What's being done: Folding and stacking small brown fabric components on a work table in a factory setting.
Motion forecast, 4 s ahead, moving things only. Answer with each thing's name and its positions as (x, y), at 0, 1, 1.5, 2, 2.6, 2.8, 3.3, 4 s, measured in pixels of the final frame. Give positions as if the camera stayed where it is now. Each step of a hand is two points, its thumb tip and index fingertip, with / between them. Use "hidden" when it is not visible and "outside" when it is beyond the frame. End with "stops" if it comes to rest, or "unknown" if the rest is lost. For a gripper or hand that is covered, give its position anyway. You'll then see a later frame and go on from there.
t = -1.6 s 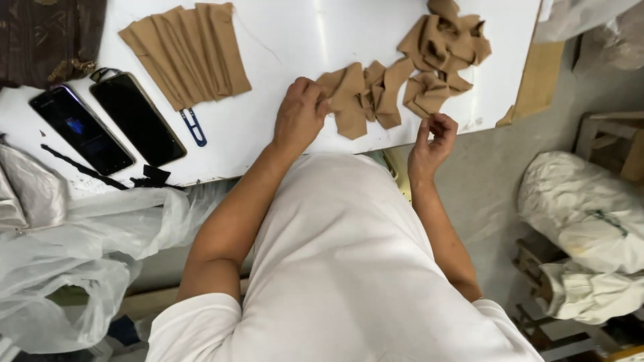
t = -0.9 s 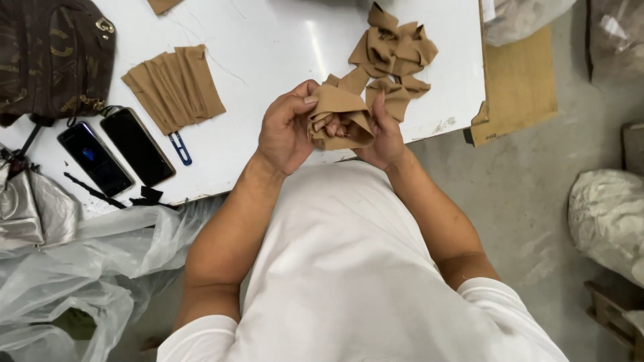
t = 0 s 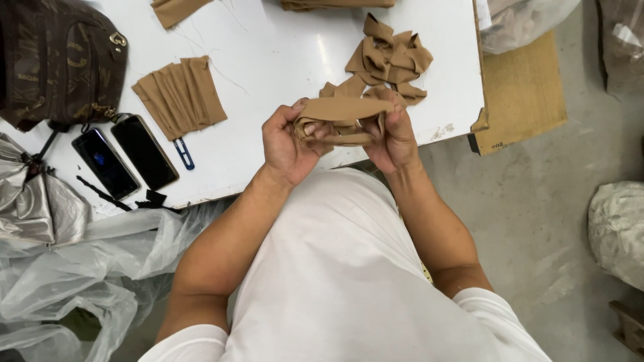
brown fabric loop: (342, 117) (296, 109) (182, 9) (193, 8) hidden hidden hidden hidden
brown fabric loop: hidden (319, 138) (319, 138) (319, 138) (319, 133) (318, 125) (318, 137) (346, 130)
left hand: (298, 104)/(300, 111) (262, 110)/(259, 118) (168, 23)/(153, 19) (171, 28)/(161, 26) (299, 114)/(293, 108) (307, 119)/(299, 121) (321, 120)/(319, 101) (328, 119)/(335, 114)
right hand: (391, 118)/(382, 108) (338, 100)/(332, 88) outside outside (379, 107)/(384, 101) (349, 124)/(353, 111) (336, 125)/(340, 113) (378, 111)/(386, 110)

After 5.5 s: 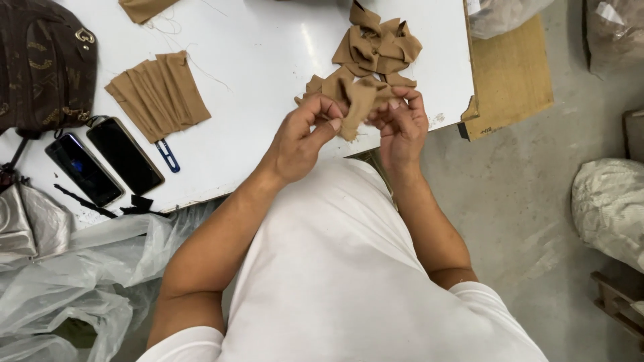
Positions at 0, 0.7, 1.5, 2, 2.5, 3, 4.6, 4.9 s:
brown fabric loop: (360, 104) (357, 137) (354, 139) (330, 147) (315, 124) (308, 119) (155, 6) outside
left hand: (338, 123)/(342, 121) (336, 108)/(336, 95) (326, 124)/(340, 110) (299, 117)/(302, 101) (275, 108)/(279, 95) (262, 103)/(262, 92) (147, 21)/(129, 10) unknown
right hand: (394, 103)/(398, 92) (388, 175)/(373, 131) (386, 135)/(339, 134) (368, 153)/(361, 149) (371, 127)/(361, 124) (375, 117)/(366, 105) outside outside

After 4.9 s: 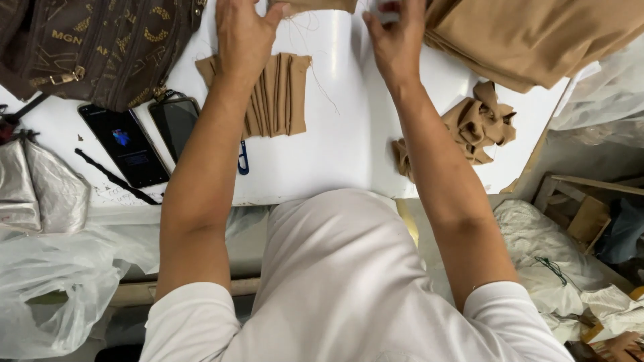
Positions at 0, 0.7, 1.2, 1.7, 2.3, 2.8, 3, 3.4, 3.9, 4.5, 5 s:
brown fabric loop: (440, 150) (440, 150) (435, 162) (464, 222) (469, 229) (483, 221) (483, 211) (498, 207) (464, 199) (403, 162) (322, 24)
right hand: (368, 12)/outside (442, 203)/(449, 202) (441, 205)/(446, 204) (477, 234)/(484, 202) (497, 240)/(497, 196) (508, 211)/(498, 198) (531, 207)/(524, 170) (536, 212)/(547, 176) (491, 219)/(486, 173) (437, 168)/(429, 132) (356, 19)/(358, 5)

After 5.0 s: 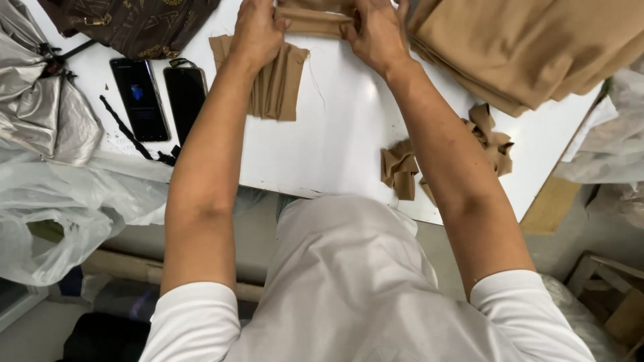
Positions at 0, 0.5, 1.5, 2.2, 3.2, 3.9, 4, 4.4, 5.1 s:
brown fabric loop: (315, 23) (322, 10) (301, 92) (287, 89) (287, 80) stops
brown fabric loop: (392, 161) (392, 161) (392, 161) (392, 161) (392, 161) (392, 161) (392, 161) (393, 154) (370, 157)
left hand: (281, 17)/(280, 10) (284, 1)/outside (293, 126)/(290, 128) (288, 123)/(277, 121) (285, 71)/(278, 40) (305, 105)/(308, 100) (348, 132)/(349, 125) (371, 136)/(373, 134) (394, 164)/(409, 166)
right hand: (349, 25)/(351, 13) (362, 25)/outside (306, 51)/(317, 54) (345, 57)/(346, 55) (417, 210)/(412, 205) (409, 210)/(411, 204) (406, 202)/(419, 197) (413, 197)/(416, 192) (413, 205)/(413, 205)

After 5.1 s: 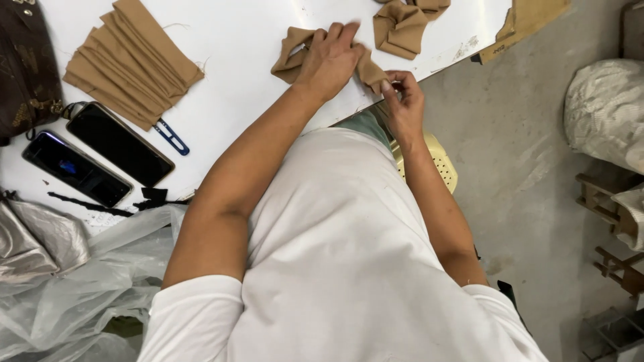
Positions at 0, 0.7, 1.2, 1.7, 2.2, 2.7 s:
brown fabric loop: (369, 70) (402, 105) (389, 109) (407, 111) (388, 106) (402, 118)
left hand: (342, 58)/(357, 49) (360, 109)/(358, 81) (343, 80)/(345, 93) (377, 117)/(378, 111) (345, 94)/(348, 89) (367, 124)/(365, 116)
right hand: (385, 81)/(388, 82) (440, 95)/(452, 82) (442, 96)/(431, 113) (447, 98)/(440, 113) (445, 95)/(430, 114) (470, 87)/(457, 107)

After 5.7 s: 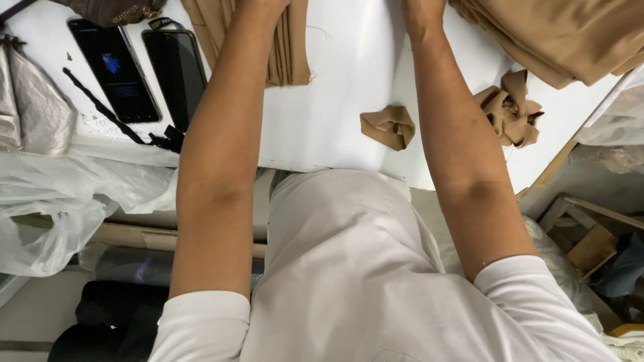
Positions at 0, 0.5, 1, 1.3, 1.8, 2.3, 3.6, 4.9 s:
brown fabric loop: (387, 127) (387, 127) (387, 127) (387, 127) (394, 129) (403, 174) (438, 192) outside
left hand: (329, 35)/(324, 27) (263, 54)/(254, 40) (284, 87)/(275, 68) (372, 60)/(366, 33) (388, 94)/(389, 64) (408, 186)/(406, 159) (417, 182)/(413, 190) outside

